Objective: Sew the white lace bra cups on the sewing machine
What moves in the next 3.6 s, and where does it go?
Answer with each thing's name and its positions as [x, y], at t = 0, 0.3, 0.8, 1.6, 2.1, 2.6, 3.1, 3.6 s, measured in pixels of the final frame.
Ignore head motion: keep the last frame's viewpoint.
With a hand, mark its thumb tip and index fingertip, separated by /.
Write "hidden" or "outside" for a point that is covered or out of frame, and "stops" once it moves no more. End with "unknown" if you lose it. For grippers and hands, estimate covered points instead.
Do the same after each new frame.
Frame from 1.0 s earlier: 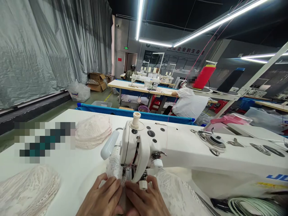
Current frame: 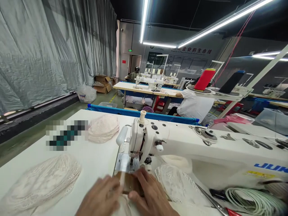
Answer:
white lace bra cup: [125, 203] outside [125, 203] outside outside [101, 197] [111, 179] [109, 169]
left hand: [112, 194]/[122, 185] [113, 192]/[118, 196] [110, 193]/[128, 194] outside outside [116, 174]/[112, 174] [125, 160]/[121, 161] [124, 172]/[130, 174]
right hand: [129, 197]/[132, 176] [118, 207]/[122, 202] outside outside outside [132, 189]/[128, 188] [132, 183]/[128, 183] [138, 181]/[134, 181]

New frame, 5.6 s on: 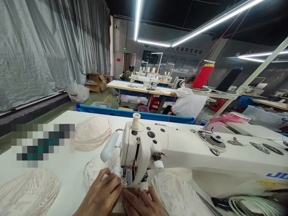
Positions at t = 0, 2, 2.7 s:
white lace bra cup: [176, 193] outside outside
left hand: [122, 188]/[122, 192] outside outside
right hand: [128, 202]/[124, 199] outside outside

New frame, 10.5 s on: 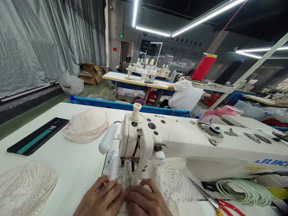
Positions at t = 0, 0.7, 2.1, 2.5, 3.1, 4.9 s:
white lace bra cup: [122, 177] [116, 158] [113, 153] [108, 164] [98, 212] [109, 201]
left hand: [123, 201]/[128, 192] [119, 174]/[125, 170] [115, 173]/[121, 168] [104, 185]/[111, 184] unknown
right hand: [132, 202]/[129, 206] [120, 200]/[125, 167] [127, 203]/[128, 172] outside/[122, 187] outside [119, 209]/[119, 200]

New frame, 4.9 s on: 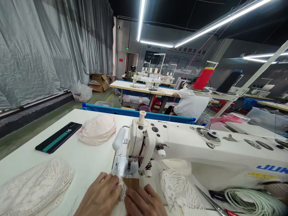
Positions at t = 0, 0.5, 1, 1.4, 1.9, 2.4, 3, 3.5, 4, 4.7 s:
white lace bra cup: [118, 198] [108, 167] [106, 163] [107, 161] [110, 158] [109, 157] outside outside hidden hidden
right hand: [127, 205]/[127, 199] [129, 206]/[129, 182] [135, 191]/[130, 185] [136, 187]/[131, 189] [132, 198]/[129, 185] [129, 210]/[128, 189] outside unknown

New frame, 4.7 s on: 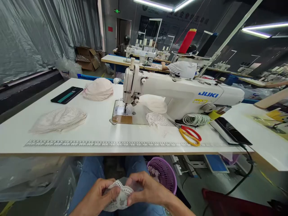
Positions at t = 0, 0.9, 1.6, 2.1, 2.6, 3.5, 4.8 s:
white lace bra cup: [118, 196] [120, 197] [124, 199] [127, 198] [122, 195] [123, 194] [124, 182]
left hand: [123, 190]/[118, 203] [121, 198]/[115, 197] [123, 200]/[119, 194] [125, 206]/[118, 201] [127, 195]/[120, 195] [120, 196]/[126, 186] [121, 171]/[116, 183]
right hand: [128, 204]/[128, 196] [133, 215]/[129, 199] [141, 210]/[140, 203] outside/[140, 206] [131, 201]/[133, 197] [124, 195]/[128, 193] [131, 188]/[131, 187]

